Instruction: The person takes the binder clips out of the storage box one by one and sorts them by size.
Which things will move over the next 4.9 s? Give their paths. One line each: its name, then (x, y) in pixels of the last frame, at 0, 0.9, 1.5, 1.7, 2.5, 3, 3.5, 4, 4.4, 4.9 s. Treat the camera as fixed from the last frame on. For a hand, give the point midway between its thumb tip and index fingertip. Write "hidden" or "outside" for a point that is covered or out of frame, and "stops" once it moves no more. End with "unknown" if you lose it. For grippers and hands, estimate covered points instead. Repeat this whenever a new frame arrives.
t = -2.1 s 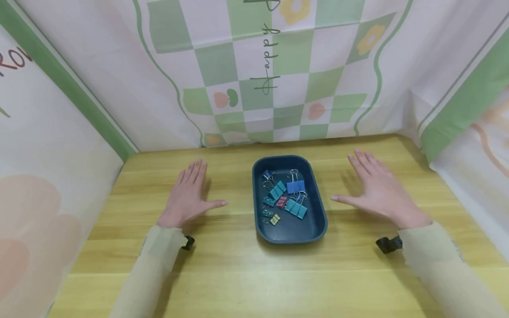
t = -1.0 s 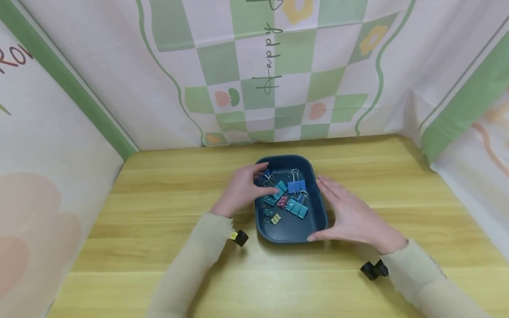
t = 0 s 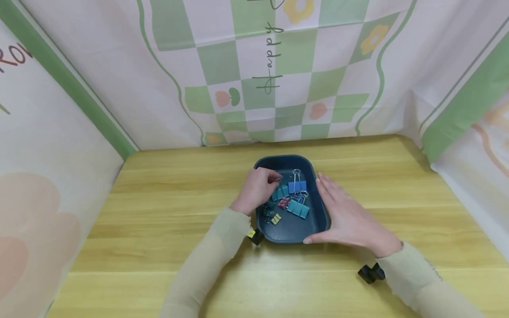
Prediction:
large teal binder clip: (280, 192) (270, 178) (233, 166) (233, 175) stops
left hand: (291, 180) (280, 165) (243, 153) (244, 160) (241, 163) (241, 156) (255, 148) (290, 174) (308, 185) (317, 190)

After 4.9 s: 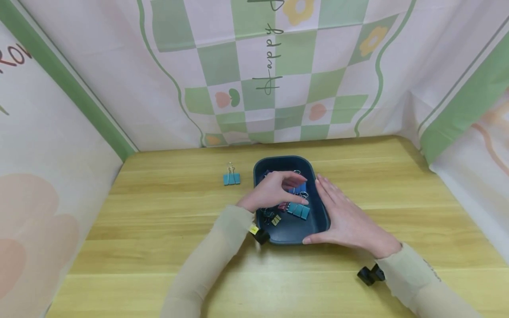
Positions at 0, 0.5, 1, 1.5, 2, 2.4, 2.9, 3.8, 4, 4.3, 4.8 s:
large teal binder clip: (298, 210) (298, 211) (298, 220) (300, 208) (298, 209) (296, 214) (298, 213) (290, 194) (279, 184) (263, 176) (232, 169)
left hand: (317, 191) (316, 197) (313, 206) (314, 202) (311, 198) (309, 201) (309, 200) (302, 183) (291, 174) (274, 164) (244, 156)

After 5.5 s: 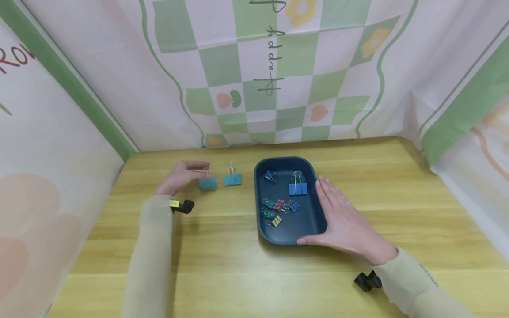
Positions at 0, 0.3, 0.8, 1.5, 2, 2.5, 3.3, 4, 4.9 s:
left hand: (220, 169) (218, 166) (218, 168) (216, 150) (261, 152) (297, 164) (309, 175) (312, 178) (306, 160)

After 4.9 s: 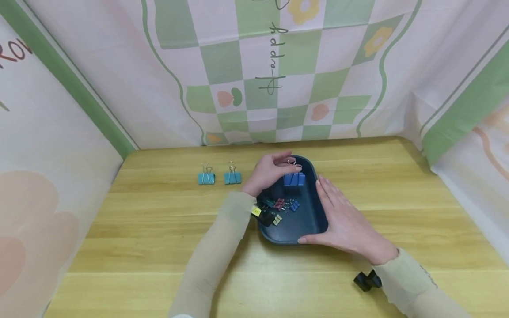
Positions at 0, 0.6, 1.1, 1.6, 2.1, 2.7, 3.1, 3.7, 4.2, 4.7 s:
large blue binder clip: (294, 179) (254, 165) (209, 169) (183, 184) (183, 180) stops
left hand: (307, 159) (265, 149) (217, 156) (191, 170) (192, 169) (190, 167) (192, 172) (191, 152) (221, 144) (258, 161)

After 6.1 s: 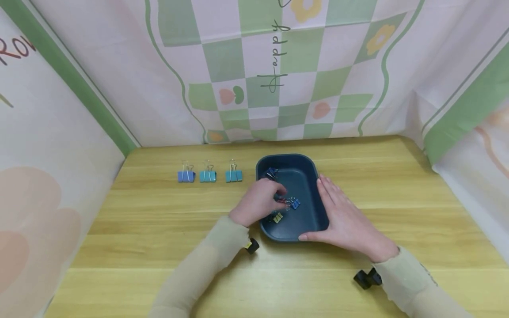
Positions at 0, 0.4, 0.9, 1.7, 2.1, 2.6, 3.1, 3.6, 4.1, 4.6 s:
small pink binder clip: (281, 200) (284, 205) (285, 207) (284, 191) (265, 176) (241, 173) (234, 187) (235, 194) stops
left hand: (299, 202) (299, 201) (301, 208) (297, 192) (278, 176) (254, 171) (247, 185) (247, 191) stops

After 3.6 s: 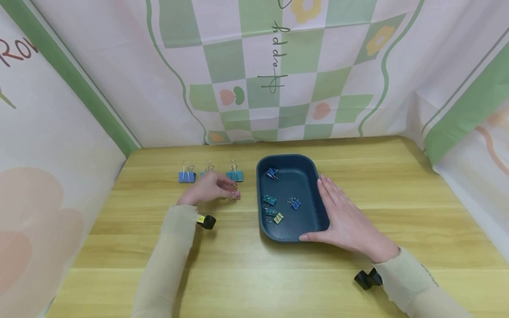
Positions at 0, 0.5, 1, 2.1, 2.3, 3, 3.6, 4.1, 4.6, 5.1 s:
small dark blue binder clip: (272, 173) (272, 173) (272, 173) (272, 173) (272, 173) (274, 172) (295, 191) (296, 195) hidden hidden
small blue binder clip: (295, 204) (295, 204) (295, 204) (295, 204) (295, 204) (295, 204) (295, 204) (293, 207) (292, 197) (287, 190)
left hand: (247, 191) (248, 190) (248, 190) (274, 185) (282, 183) (293, 169) (308, 189) (312, 196) (310, 187) (299, 181)

